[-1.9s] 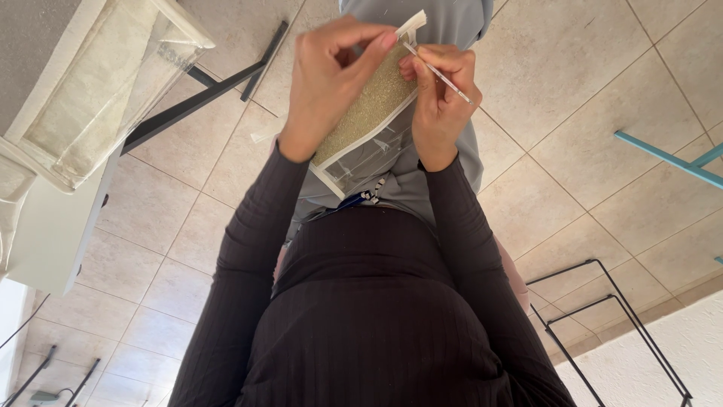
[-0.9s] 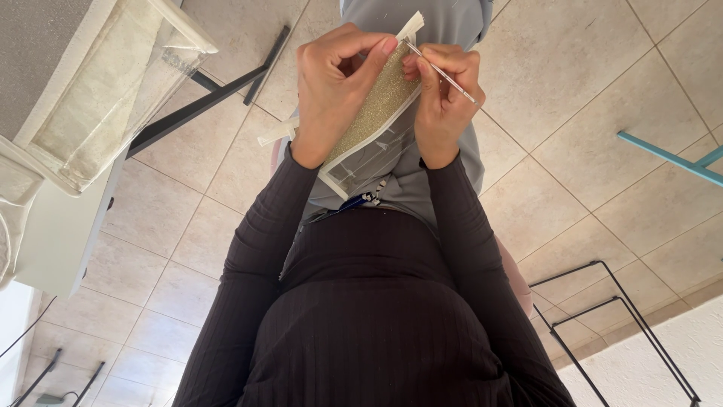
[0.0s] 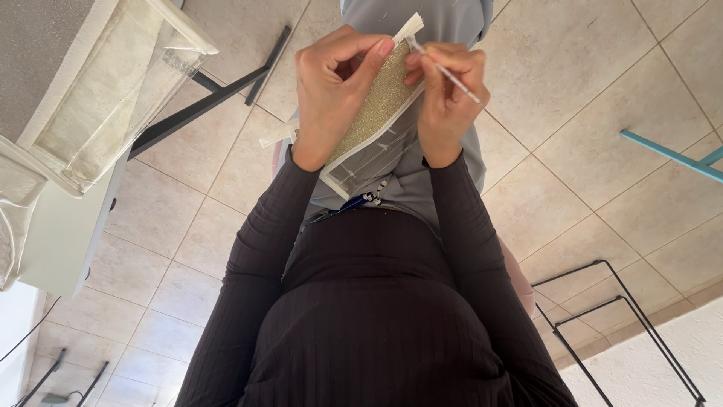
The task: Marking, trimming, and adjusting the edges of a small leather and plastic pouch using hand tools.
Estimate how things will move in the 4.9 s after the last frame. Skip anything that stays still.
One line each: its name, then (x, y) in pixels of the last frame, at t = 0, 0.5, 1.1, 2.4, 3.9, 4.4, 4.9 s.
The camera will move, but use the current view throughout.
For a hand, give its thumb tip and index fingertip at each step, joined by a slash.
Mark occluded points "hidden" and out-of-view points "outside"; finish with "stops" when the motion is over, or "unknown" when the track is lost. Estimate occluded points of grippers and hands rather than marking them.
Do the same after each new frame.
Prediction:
metal tweezers with pink pattern: (447, 74) (441, 71) (445, 69) (445, 67) (535, 23) (510, 50) (457, 75)
left hand: (390, 43)/(395, 58) (390, 40)/(395, 53) (391, 42)/(398, 52) (392, 39)/(397, 50) (388, 40)/(393, 60) (390, 34)/(394, 51) (404, 44)/(407, 57)
right hand: (428, 57)/(429, 55) (421, 58)/(425, 57) (426, 58)/(427, 57) (425, 52)/(426, 51) (523, 11)/(523, 8) (496, 48)/(494, 38) (428, 59)/(439, 56)

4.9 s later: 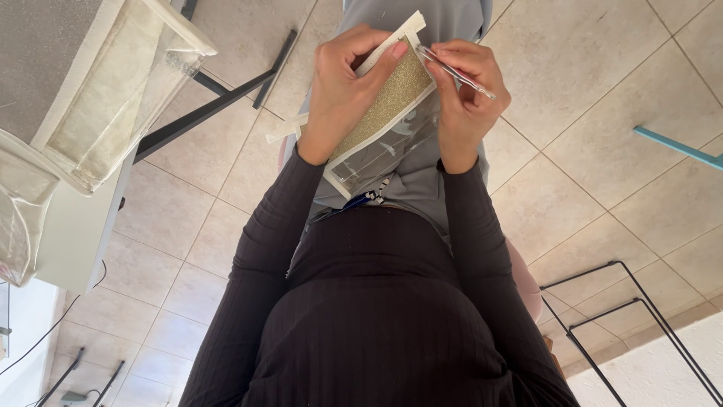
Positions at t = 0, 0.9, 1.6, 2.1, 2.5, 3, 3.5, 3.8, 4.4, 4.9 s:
gold glitter and clear plastic pouch: (386, 114) (386, 112) (387, 116) (403, 126) (401, 128) (401, 127) (392, 139) (391, 140) (387, 138) (396, 128)
metal tweezers with pink pattern: (458, 74) (449, 70) (480, 59) (524, 65) (528, 63) (526, 63) (531, 91) (515, 130) (541, 145) (480, 156)
left hand: (404, 43)/(408, 57) (398, 48)/(412, 45) (403, 61)/(413, 48) (326, 136)/(322, 127) (290, 150)/(288, 147) (299, 133)/(299, 123) (339, 153)/(327, 126) (344, 181)/(344, 189) (366, 178)/(349, 184) (428, 114)/(420, 124)
right hand: (428, 58)/(440, 55) (421, 54)/(431, 50) (452, 47)/(462, 39) (499, 51)/(507, 49) (507, 51)/(510, 48) (504, 53)/(511, 47) (519, 91)/(528, 97) (497, 135)/(510, 128) (517, 145)/(523, 140) (454, 160)/(443, 163)

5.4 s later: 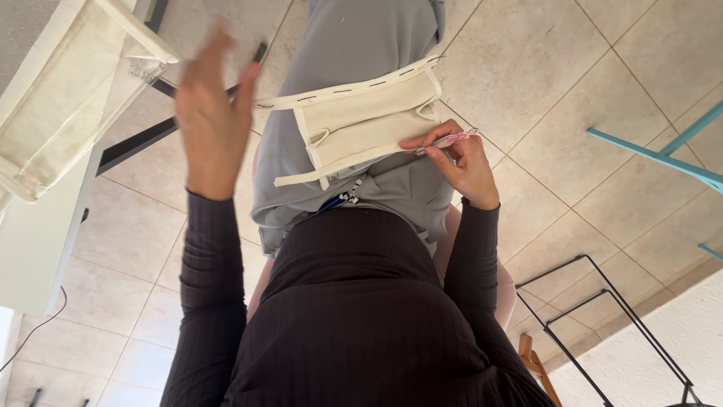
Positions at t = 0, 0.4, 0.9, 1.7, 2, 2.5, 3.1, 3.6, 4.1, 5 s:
gold glitter and clear plastic pouch: (371, 122) (367, 126) (367, 125) (372, 124) (370, 123) (402, 143) (383, 134) (394, 136) (353, 107) (363, 114)
metal tweezers with pink pattern: (448, 140) (437, 142) (426, 144) (429, 145) (428, 144) (500, 133) (454, 158) (454, 134) (416, 81) (364, 188)
left hand: (259, 59)/(228, 37) (294, 115)/(296, 106) (257, 123)/(255, 126) (185, 118)/(206, 142) (207, 105)/(220, 122) (348, 187)/(349, 192) (449, 281)/(452, 254) (354, 141)/(352, 145) (307, 92)/(306, 82) (276, 83)/(291, 80)
right hand: (424, 145)/(412, 149) (421, 145)/(418, 148) (419, 142)/(409, 149) (422, 141)/(413, 146) (422, 141)/(415, 147) (492, 120)/(481, 118) (414, 134)/(417, 133) (423, 121)/(406, 114) (424, 69)/(415, 65) (390, 195)/(392, 194)

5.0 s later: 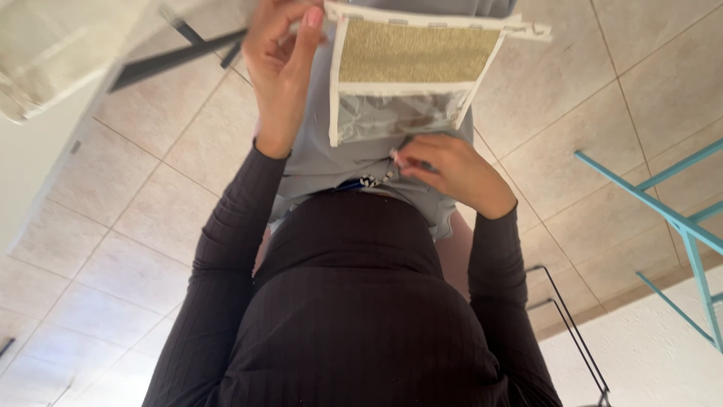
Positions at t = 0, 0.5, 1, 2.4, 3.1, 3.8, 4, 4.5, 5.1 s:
gold glitter and clear plastic pouch: (407, 77) (413, 74) (408, 73) (413, 69) (415, 73) (418, 75) (417, 75) (420, 68) (423, 65)
dark blue thread snips: (350, 185) (344, 187) (346, 184) (410, 38) (407, 62) (409, 64) (421, 72) (398, 65) (401, 56)
left hand: (316, 13)/(332, 16) (315, 21)/(335, 21) outside/(334, 19) (361, 10)/(358, 43) (388, 45)/(381, 69) (389, 46)/(378, 77) (382, 40)/(374, 67) (373, 22)/(370, 54) (371, 15)/(358, 58)
right hand: (400, 174)/(402, 173) (369, 187)/(353, 183) (355, 178)/(337, 177) (421, 49)/(397, 30) (389, 72)/(409, 66) (388, 68)/(418, 70) (396, 83)/(419, 63) (386, 43)/(373, 61) (388, 40)/(379, 60)

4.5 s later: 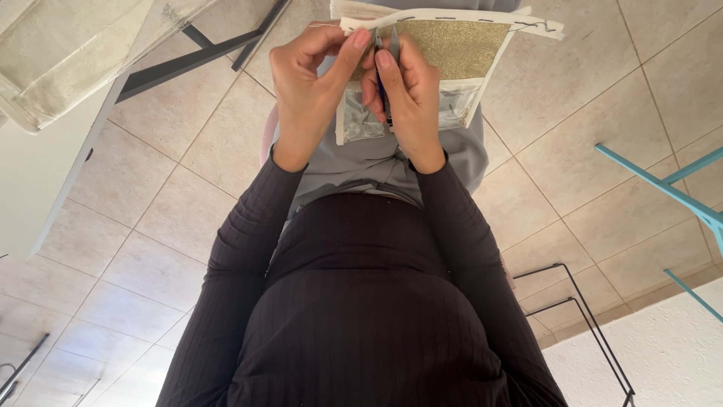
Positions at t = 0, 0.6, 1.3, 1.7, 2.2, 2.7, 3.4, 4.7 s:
dark blue thread snips: (386, 74) (389, 68) (395, 52) (390, 38) (379, 43) (383, 44) (422, 46) (423, 46)
left hand: (367, 32)/(365, 62) (365, 25)/(354, 67) (363, 28)/(370, 49) (359, 29)/(360, 66) (360, 32)/(366, 56) (363, 33)/(364, 64) (388, 24)/(387, 15) (389, 13)/(398, 14)
right hand: (381, 52)/(370, 69) (383, 48)/(376, 68) (371, 38)/(392, 62) (379, 39)/(382, 59) (370, 48)/(386, 70) (376, 46)/(383, 63) (417, 39)/(402, 64) (412, 30)/(414, 67)

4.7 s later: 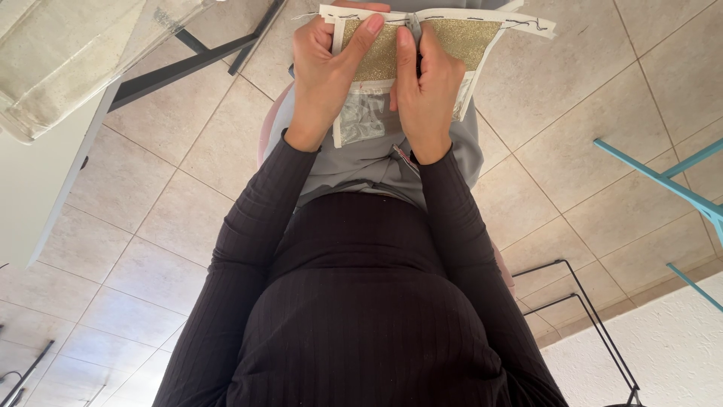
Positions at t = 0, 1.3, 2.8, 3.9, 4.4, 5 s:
dark blue thread snips: (416, 47) (452, 52) (446, 51) (461, 46) (473, 47) (476, 50)
right hand: (404, 32)/(407, 69) (442, 36)/(437, 72) (436, 39)/(430, 76) (459, 33)/(438, 57) (475, 32)/(456, 63) (486, 25)/(461, 56)

